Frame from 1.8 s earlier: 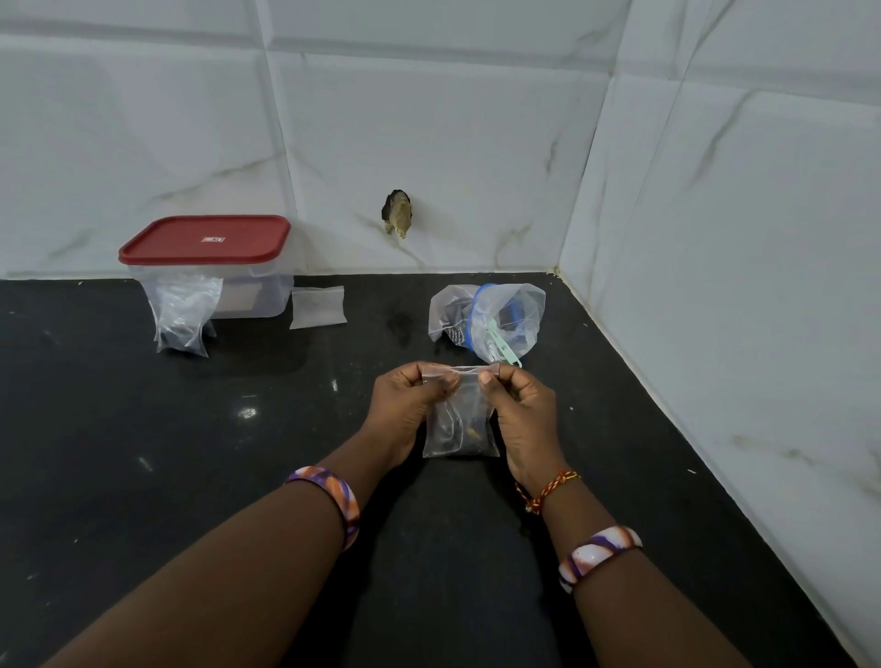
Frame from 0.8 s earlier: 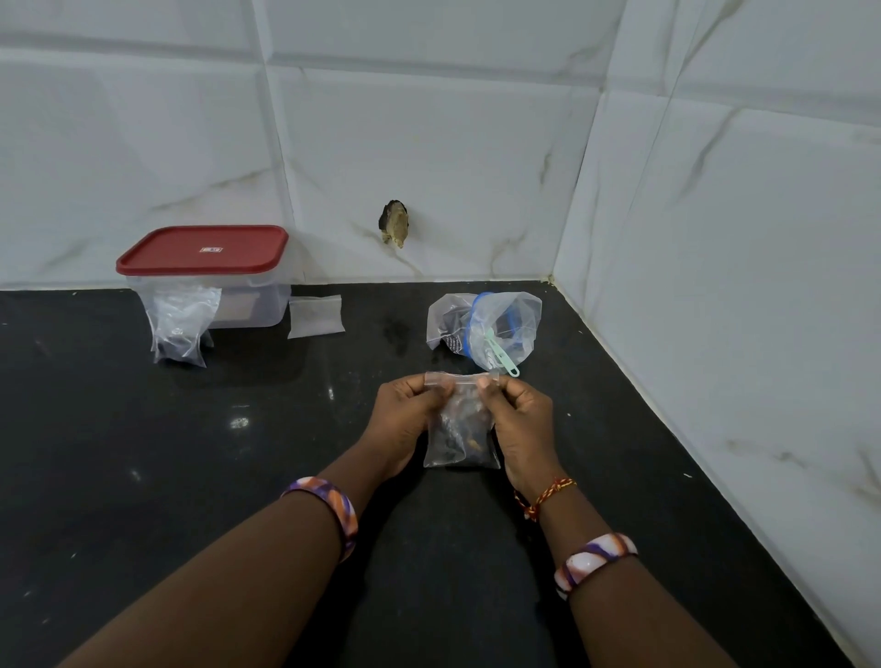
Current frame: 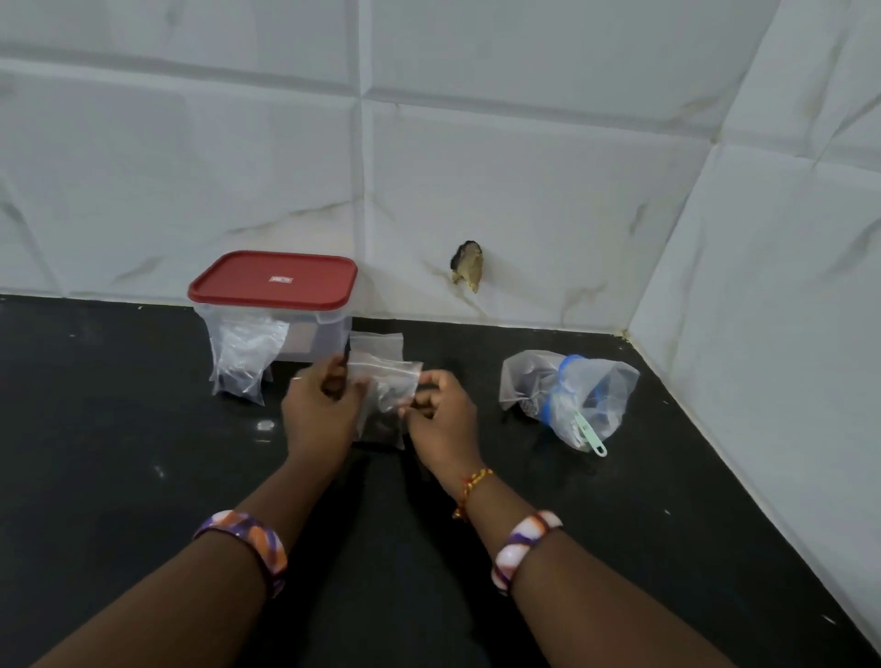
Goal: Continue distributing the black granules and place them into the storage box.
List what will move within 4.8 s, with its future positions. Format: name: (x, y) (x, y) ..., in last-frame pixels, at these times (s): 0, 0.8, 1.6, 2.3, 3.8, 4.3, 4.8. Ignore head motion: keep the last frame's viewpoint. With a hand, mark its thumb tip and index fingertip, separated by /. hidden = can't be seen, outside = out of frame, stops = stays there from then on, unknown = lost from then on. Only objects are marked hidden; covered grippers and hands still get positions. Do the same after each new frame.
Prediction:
small clear zip pouch: (381, 399) (320, 354) stops
small clear zip pouch: (377, 346) (420, 382) (479, 469) (506, 430) (525, 366) (506, 371) (517, 362)
mint green measuring spoon: (589, 434) (589, 434) (589, 434) (589, 434) (589, 434) (571, 404) hidden
left hand: (355, 378)/(335, 354) (375, 366)/(371, 353) (469, 473)/(475, 479) (552, 479)/(521, 357) (588, 394)/(536, 359) (531, 383)/(512, 364) (545, 371)/(531, 353)
right hand: (397, 405)/(402, 376) (447, 406)/(435, 406) (483, 484)/(492, 490) (542, 412)/(535, 437) (639, 420)/(632, 421) (594, 423)/(584, 422) (556, 416)/(565, 413)

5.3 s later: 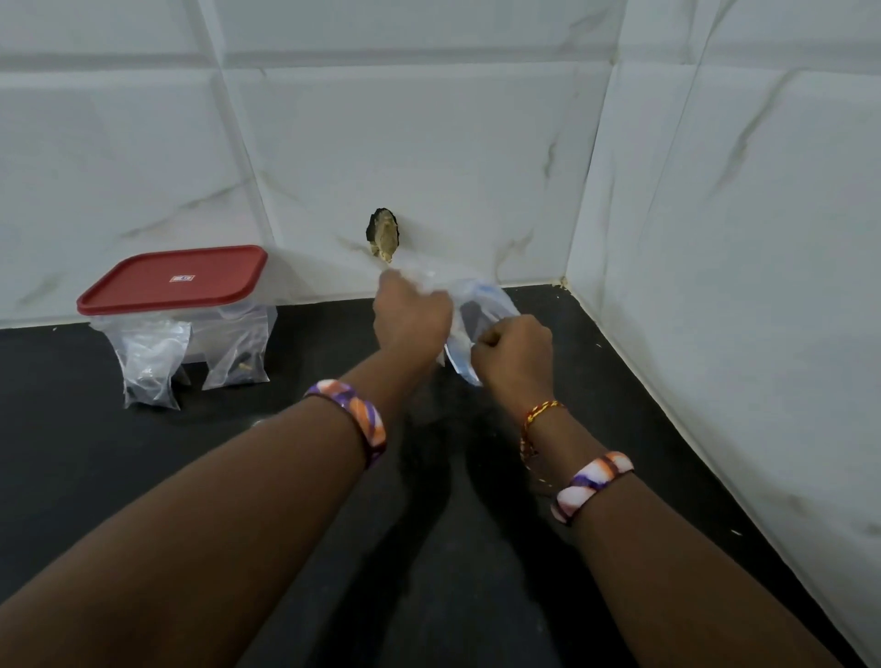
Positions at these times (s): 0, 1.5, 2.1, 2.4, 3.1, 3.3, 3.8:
small clear zip pouch: (429, 292) (430, 372) (451, 346) (440, 345) (504, 300) (487, 300) (443, 337)
large clear bag with blue zipper: (475, 320) (493, 362) (493, 362) (493, 362) (503, 345) (497, 346) (485, 346)
mint green measuring spoon: hidden (506, 380) (485, 322) (517, 361) stops
left hand: (435, 294)/(413, 279) (462, 408)/(435, 340) (488, 367)/(439, 321) (455, 350)/(423, 330) (524, 322)/(500, 285) (507, 316)/(477, 285) (478, 359)/(432, 314)
right hand: (487, 340)/(481, 351) (546, 387)/(538, 390) (540, 332)/(527, 320) (550, 364)/(541, 364) (509, 359)/(503, 359) (509, 355)/(503, 349) (545, 378)/(542, 377)

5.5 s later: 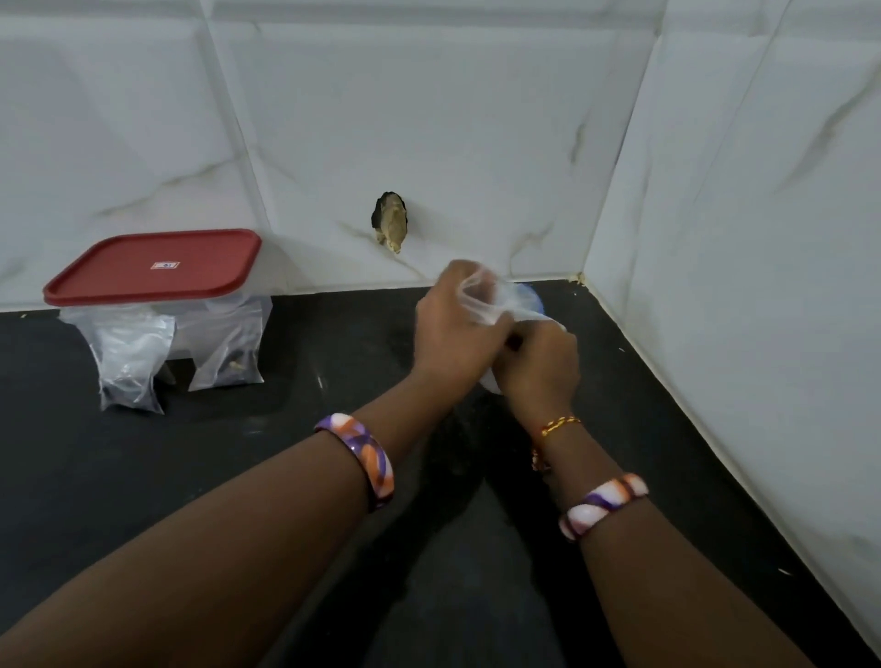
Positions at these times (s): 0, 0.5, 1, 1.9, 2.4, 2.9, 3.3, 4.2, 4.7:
small clear zip pouch: (480, 299) (504, 305) (449, 341) (438, 349) (423, 327) (520, 293) (445, 285) (429, 327) (425, 407)
large clear bag with blue zipper: (512, 310) (528, 345) (496, 354) (485, 379) (471, 349) (518, 348) (489, 339) stops
mint green measuring spoon: hidden (519, 349) (526, 366) (516, 318) (510, 329) (504, 338) (501, 344) (440, 288) (515, 369)
left hand: (519, 310)/(504, 287) (525, 317)/(505, 285) (489, 356)/(432, 314) (477, 367)/(416, 313) (444, 337)/(413, 313) (543, 316)/(512, 270) (468, 293)/(434, 265) (483, 344)/(419, 281) (466, 368)/(442, 345)
right hand: (519, 333)/(515, 332) (526, 357)/(521, 348) (562, 388)/(558, 383) (560, 348)/(556, 336) (485, 408)/(488, 400) (510, 354)/(502, 351) (519, 367)/(519, 359) (495, 337)/(487, 331) (553, 394)/(547, 385)

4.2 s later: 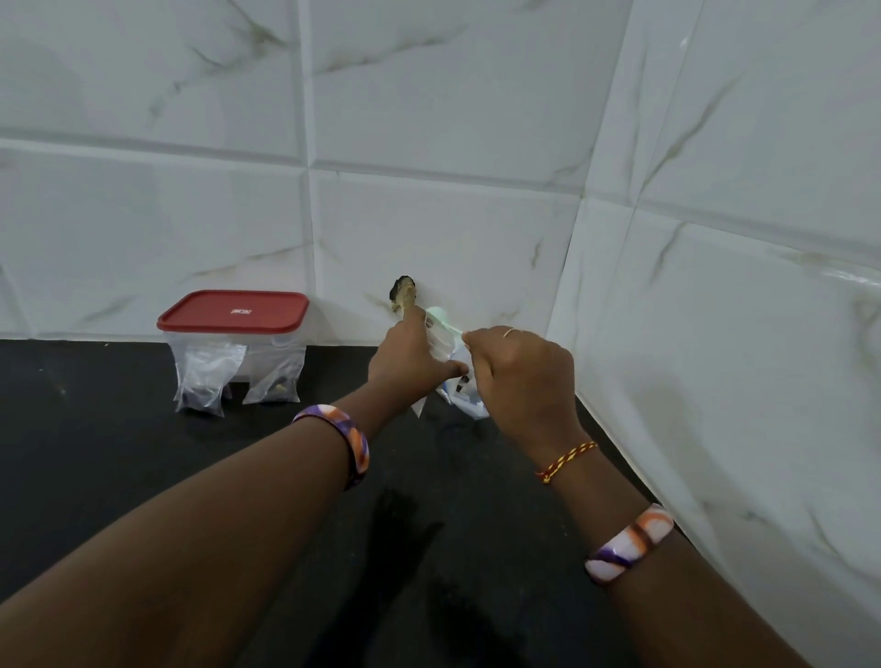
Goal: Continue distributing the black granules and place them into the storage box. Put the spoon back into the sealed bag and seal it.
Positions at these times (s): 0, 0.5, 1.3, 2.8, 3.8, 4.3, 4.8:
small clear zip pouch: (438, 347) (430, 407) (428, 447) (436, 460) (286, 381) (271, 381) (271, 381)
mint green measuring spoon: (446, 324) (489, 399) (464, 395) (464, 395) (464, 395) (455, 392) (446, 389)
left hand: (469, 366)/(429, 326) (457, 384)/(440, 374) (429, 420)/(428, 413) (430, 423)/(437, 422) (276, 392)/(262, 361) (430, 386)/(411, 352) (460, 400)/(443, 378)
right hand: (477, 344)/(472, 344) (515, 411)/(511, 406) (444, 416)/(452, 404) (440, 420)/(438, 419) (299, 381)/(299, 374) (445, 345)/(450, 375) (474, 393)/(467, 390)

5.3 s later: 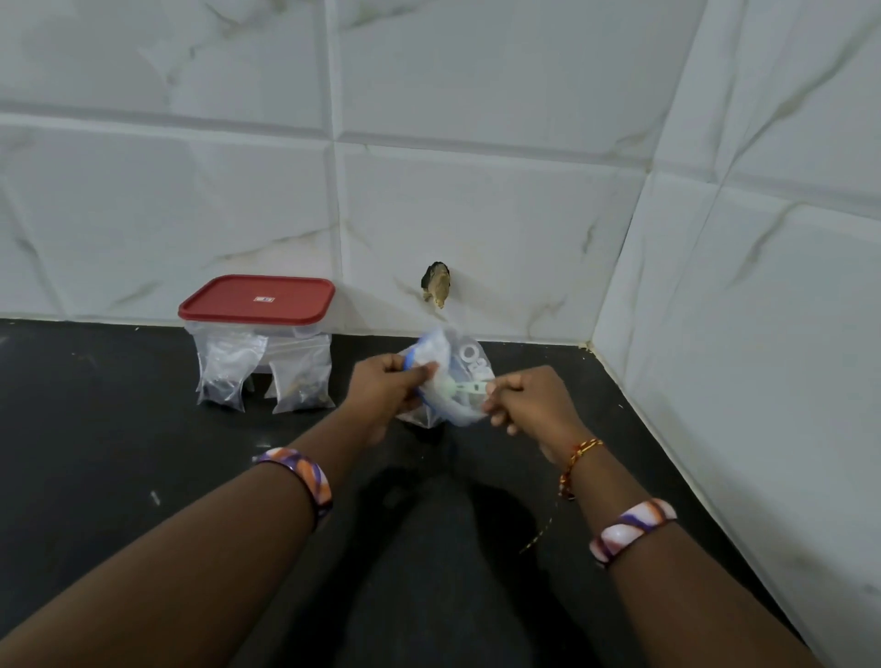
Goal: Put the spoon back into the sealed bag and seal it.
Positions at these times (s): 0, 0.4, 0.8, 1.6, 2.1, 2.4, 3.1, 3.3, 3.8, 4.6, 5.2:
large clear bag with blue zipper: (447, 376) (377, 378) (391, 361) (413, 328) (407, 342) (446, 342) (468, 319) (464, 308) (450, 323) (426, 309) (444, 315)
mint green measuring spoon: (468, 388) (507, 391) (480, 383) hidden hidden hidden (475, 358) stops
left hand: (431, 370)/(426, 372) (350, 365)/(343, 354) (363, 330)/(364, 330) (387, 288)/(406, 300) (368, 305)/(376, 296) (424, 316)/(427, 306) (463, 297)/(442, 305) (461, 282)/(446, 297) (455, 294)/(444, 296) (409, 243)/(401, 251) (475, 269)/(459, 243)
right hand: (491, 394)/(483, 396) (535, 410)/(526, 407) (483, 402)/(474, 401) (444, 331)/(431, 342) (433, 344)/(436, 340) (487, 335)/(492, 340) (504, 317)/(495, 286) (514, 300)/(494, 266) (475, 322)/(480, 326) (498, 294)/(496, 274) (463, 261)/(473, 224)

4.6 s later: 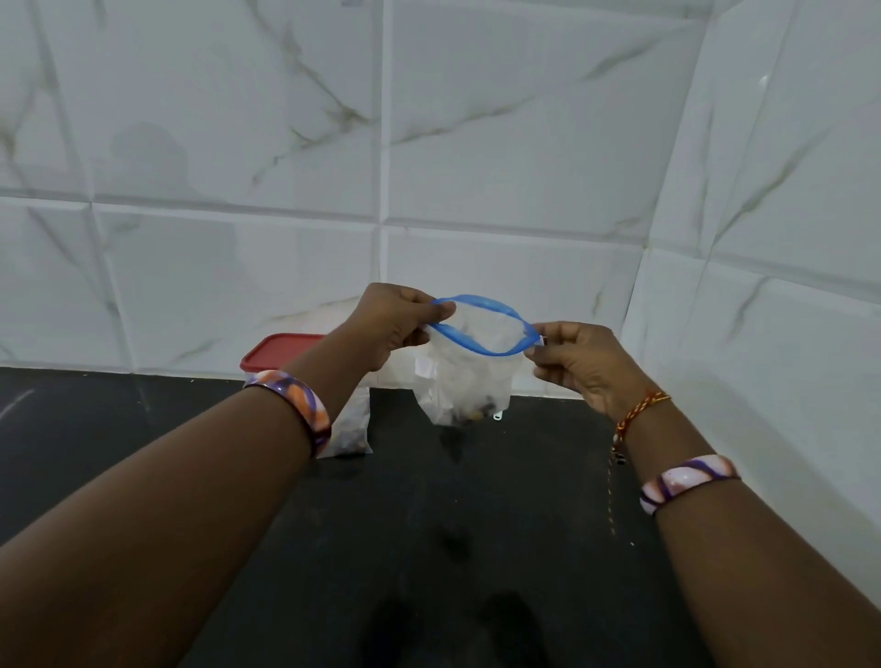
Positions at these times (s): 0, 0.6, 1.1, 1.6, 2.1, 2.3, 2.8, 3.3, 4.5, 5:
large clear bag with blue zipper: (465, 362) (479, 368) (495, 378) (487, 348) (477, 381) (454, 389) (413, 337) (438, 339) (427, 353) (421, 352)
left hand: (452, 309)/(445, 315) (504, 329)/(490, 308) (467, 334)/(442, 339) (446, 316)/(445, 313) (438, 316)/(405, 344) (435, 326)/(431, 334) (383, 277)/(396, 276) (425, 268)/(427, 272) (443, 250)/(424, 268) (452, 251)/(449, 269)
right hand: (524, 350)/(522, 333) (495, 323)/(502, 293) (530, 374)/(532, 380) (499, 411)/(498, 402) (517, 447)/(520, 428) (521, 431)/(516, 414) (560, 440)/(558, 442) (457, 407)/(457, 409) (496, 386)/(489, 379) (488, 330)/(499, 312)

